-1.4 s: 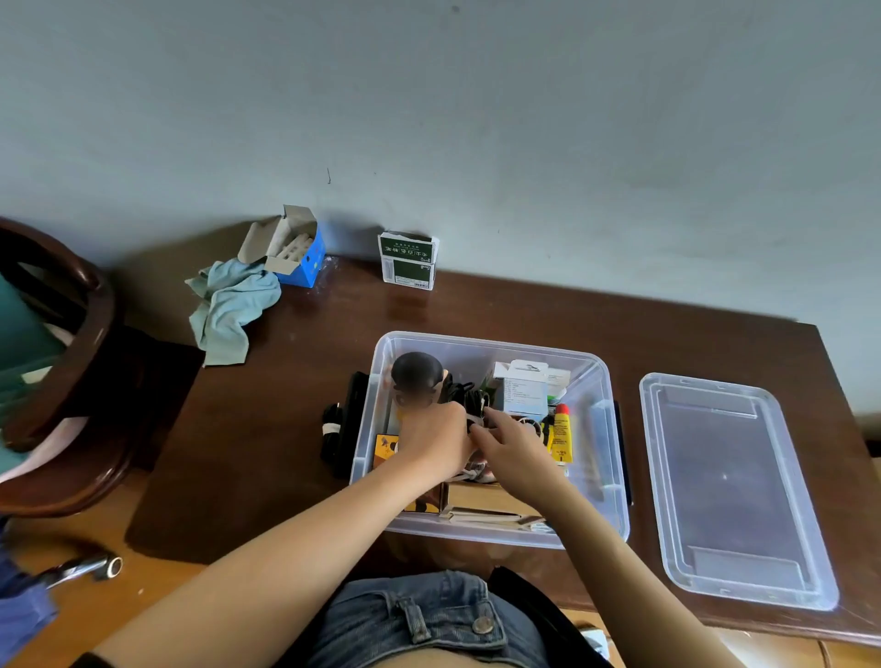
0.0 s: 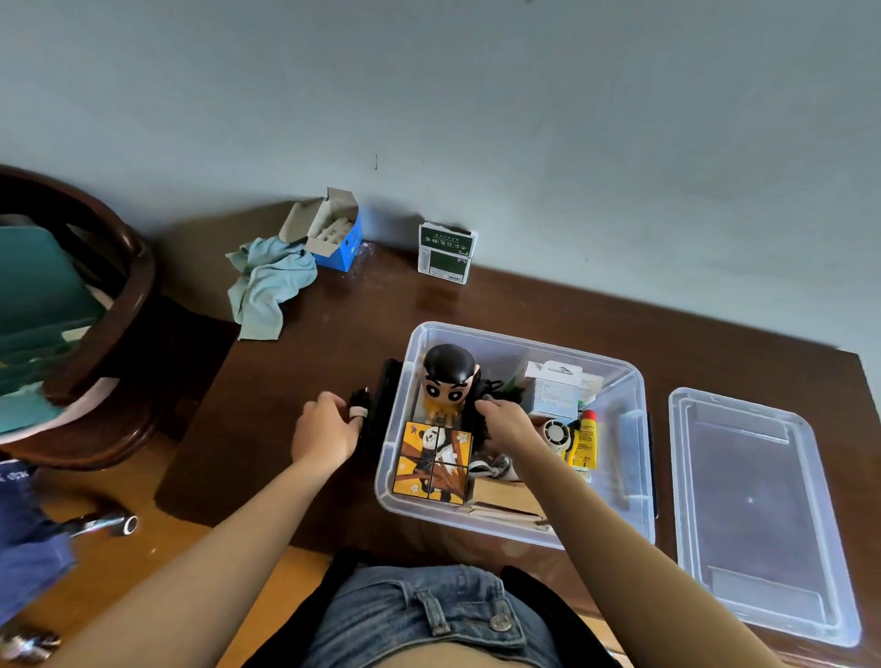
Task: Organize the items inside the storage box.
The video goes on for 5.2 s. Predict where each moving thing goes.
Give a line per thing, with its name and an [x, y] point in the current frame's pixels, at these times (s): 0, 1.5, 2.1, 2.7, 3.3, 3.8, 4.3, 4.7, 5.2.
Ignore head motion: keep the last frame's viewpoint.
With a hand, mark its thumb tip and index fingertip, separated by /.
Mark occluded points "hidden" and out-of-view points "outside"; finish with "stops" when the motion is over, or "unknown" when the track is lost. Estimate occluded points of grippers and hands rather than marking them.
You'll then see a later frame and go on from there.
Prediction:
black coiled cable with grey strap: [358, 409] [533, 411] [554, 428] [556, 439] [536, 434] [509, 407] [510, 419] [503, 420] [515, 425]
black coiled cable with grey strap: [475, 416] hidden hidden hidden [500, 419] hidden hidden hidden hidden
left hand: [357, 417]/[341, 405] [490, 403]/[493, 402] [496, 405]/[490, 398] [513, 406]/[493, 399] [497, 388]/[497, 398] [494, 416]/[518, 410] [490, 446]/[500, 436] [485, 444]/[503, 430] [482, 436]/[513, 407]
right hand: [478, 402]/[476, 401] [521, 413]/[523, 431] [543, 430]/[541, 440] [545, 441]/[543, 453] [525, 448]/[536, 460] [513, 425]/[504, 413] [509, 444]/[499, 440] [503, 450]/[498, 437] [519, 444]/[502, 445]

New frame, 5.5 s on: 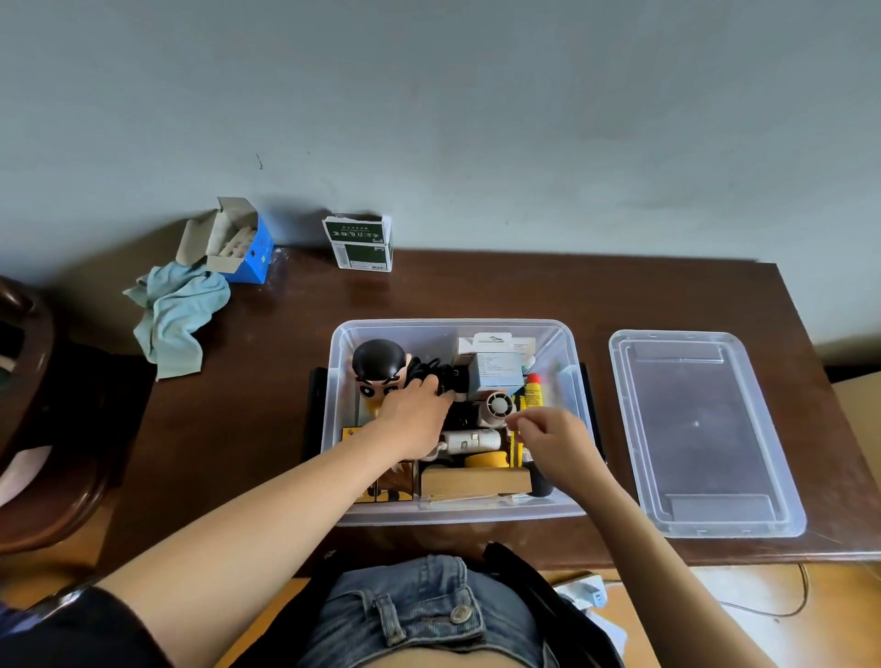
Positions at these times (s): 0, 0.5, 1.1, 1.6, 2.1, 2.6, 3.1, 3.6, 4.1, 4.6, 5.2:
white coiled cable: [434, 449] [446, 447] [479, 443] [509, 448] [515, 449] [510, 444] [501, 440] stops
small white bottle: [472, 441] [472, 441] [472, 441] [451, 456] [460, 453] [468, 450] [476, 448] [470, 458] hidden hidden hidden
left hand: [429, 419]/[455, 383] [439, 431]/[420, 446] [471, 432]/[471, 454] [431, 422]/[442, 419] [427, 436]/[433, 432] [432, 424]/[442, 424] [465, 434]/[458, 421] [462, 447]/[455, 438] [469, 450]/[447, 467] [476, 454]/[450, 472] [473, 447]/[434, 472]
right hand: [522, 418]/[501, 420] [507, 428]/[498, 431] [465, 452]/[464, 420] [502, 453]/[499, 431] [511, 449]/[510, 431] [505, 446]/[502, 428] [521, 434]/[520, 420] [581, 428]/[559, 412] [531, 464]/[529, 461] [532, 468]/[525, 465] [526, 489]/[539, 474]

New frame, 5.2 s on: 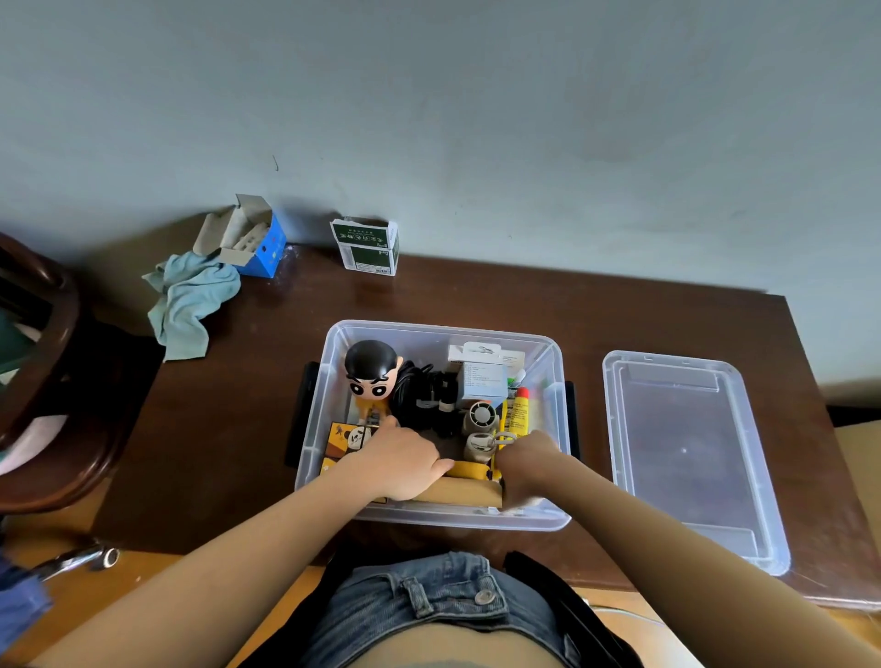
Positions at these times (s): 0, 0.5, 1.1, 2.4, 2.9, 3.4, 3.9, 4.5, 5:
black foam-headed microphone: hidden [525, 430] [418, 422] [379, 396] [381, 394] [389, 400] [435, 438] [438, 458] [428, 457]
left hand: [451, 451]/[413, 472] [444, 450]/[415, 471] [412, 446]/[409, 451] [405, 402]/[385, 372] [405, 403]/[385, 369] [405, 412]/[397, 366] [423, 444]/[433, 422] [414, 436]/[426, 431] [419, 438]/[421, 431]
right hand: [502, 498]/[516, 485] [501, 439]/[531, 440] [427, 430]/[438, 422] [430, 435]/[412, 421] [431, 437]/[419, 430] [438, 415]/[428, 425] [464, 440]/[455, 444] [480, 457]/[476, 458] [466, 439]/[449, 441]

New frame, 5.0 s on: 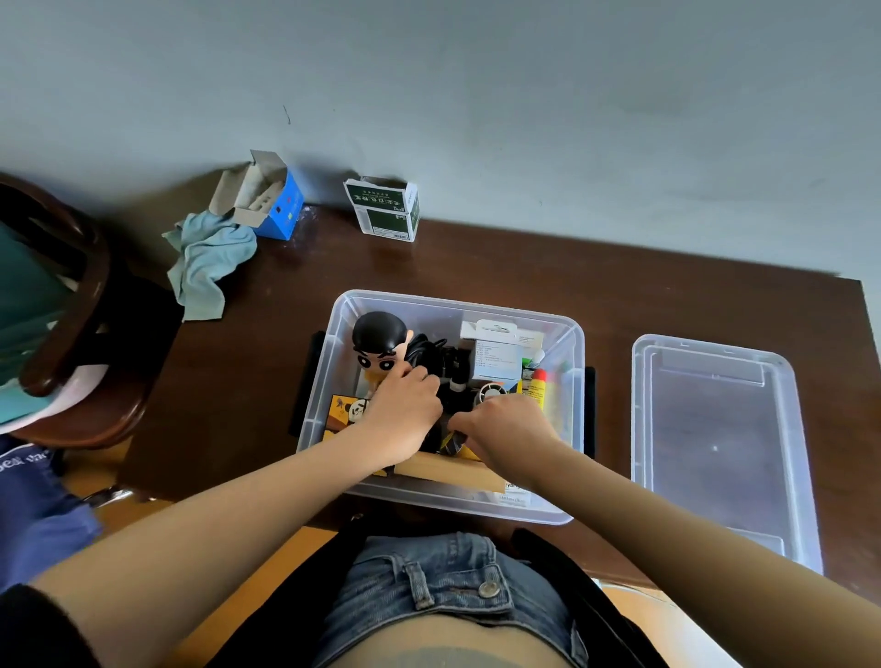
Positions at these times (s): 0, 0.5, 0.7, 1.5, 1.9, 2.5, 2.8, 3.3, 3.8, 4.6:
yellow glue bottle with red cap: [535, 390] [535, 390] [535, 390] [535, 390] [535, 390] [530, 403] [527, 406] [524, 411] [490, 374] hidden
left hand: [427, 415]/[430, 408] [422, 438]/[420, 402] [421, 439]/[421, 403] [424, 427]/[456, 408] [446, 438]/[461, 413] [433, 429]/[459, 408] [434, 429]/[460, 409] [435, 429]/[457, 408] [419, 400]/[432, 402] [398, 371]/[407, 380]
right hand: [474, 422]/[456, 422] [457, 423]/[454, 424] [449, 419]/[451, 416] [492, 396]/[472, 400] [556, 381]/[536, 380] [541, 383]/[530, 375] [538, 386]/[528, 383] [542, 394]/[529, 390] [478, 367]/[487, 363] [451, 401]/[442, 405]

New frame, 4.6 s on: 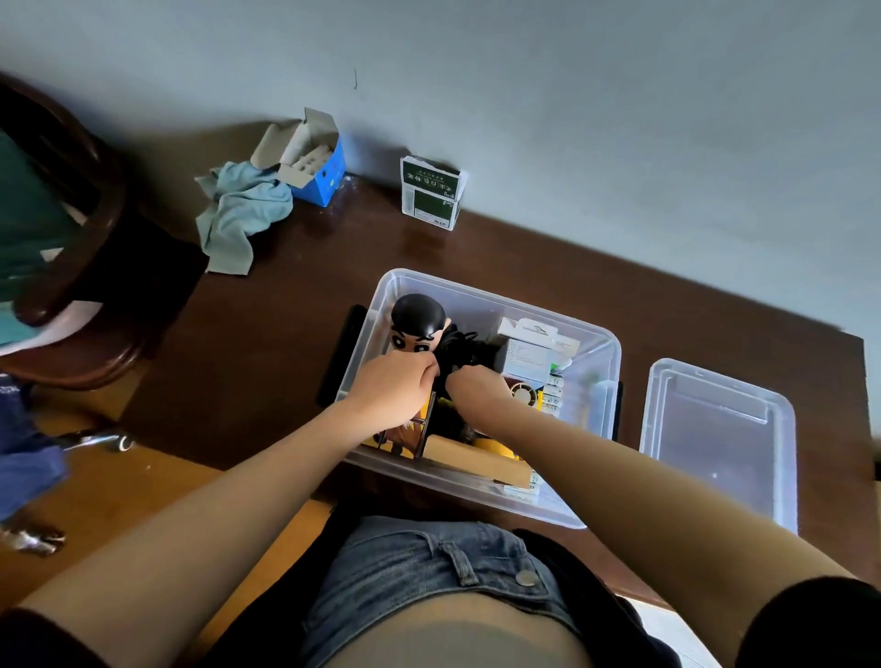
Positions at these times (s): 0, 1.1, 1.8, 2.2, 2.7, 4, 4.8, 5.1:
yellow utility knife: [613, 422] [613, 422] [613, 422] [613, 422] [562, 429] [566, 419] stops
left hand: [433, 357]/[437, 367] [439, 407]/[453, 414] [514, 437]/[492, 430] [521, 429]/[490, 428] [481, 389]/[489, 374] [387, 355]/[405, 318] [383, 348]/[379, 298] [437, 385]/[449, 365]
right hand: [475, 394]/[464, 397] [578, 423]/[562, 420] [528, 427]/[525, 434] [531, 407]/[517, 434] [544, 432]/[538, 434] [627, 369]/[627, 376] [613, 394]/[620, 371] [493, 463]/[488, 428]

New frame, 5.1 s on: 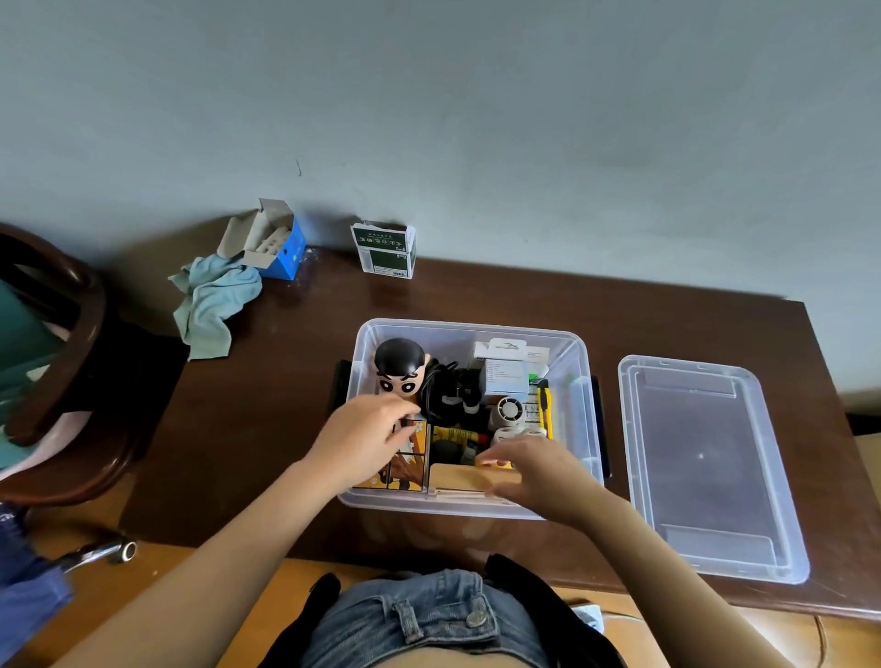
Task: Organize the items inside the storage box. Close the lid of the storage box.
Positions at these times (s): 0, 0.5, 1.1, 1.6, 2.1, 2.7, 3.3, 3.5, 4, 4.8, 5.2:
clear plastic lid: [703, 457] [703, 457] [703, 457] [708, 461] [700, 460] [811, 284] [532, 317] [470, 321] [468, 401] [472, 410] [470, 410]
left hand: [416, 422]/[425, 401] [422, 424]/[430, 406] [625, 385]/[637, 386] [671, 449]/[655, 424] [656, 465]/[623, 445] [657, 340]/[671, 320] [393, 291]/[419, 275] [343, 308]/[366, 288] [351, 377]/[366, 365] [350, 390]/[347, 375] [356, 388]/[349, 375]
right hand: [482, 485]/[472, 453] [481, 471]/[471, 454] [714, 439]/[702, 434] [791, 503]/[788, 488] [780, 499]/[776, 512] outside [628, 385]/[612, 380] [532, 412]/[545, 380] [596, 395]/[590, 391] [590, 401]/[586, 393] [586, 400]/[587, 392]

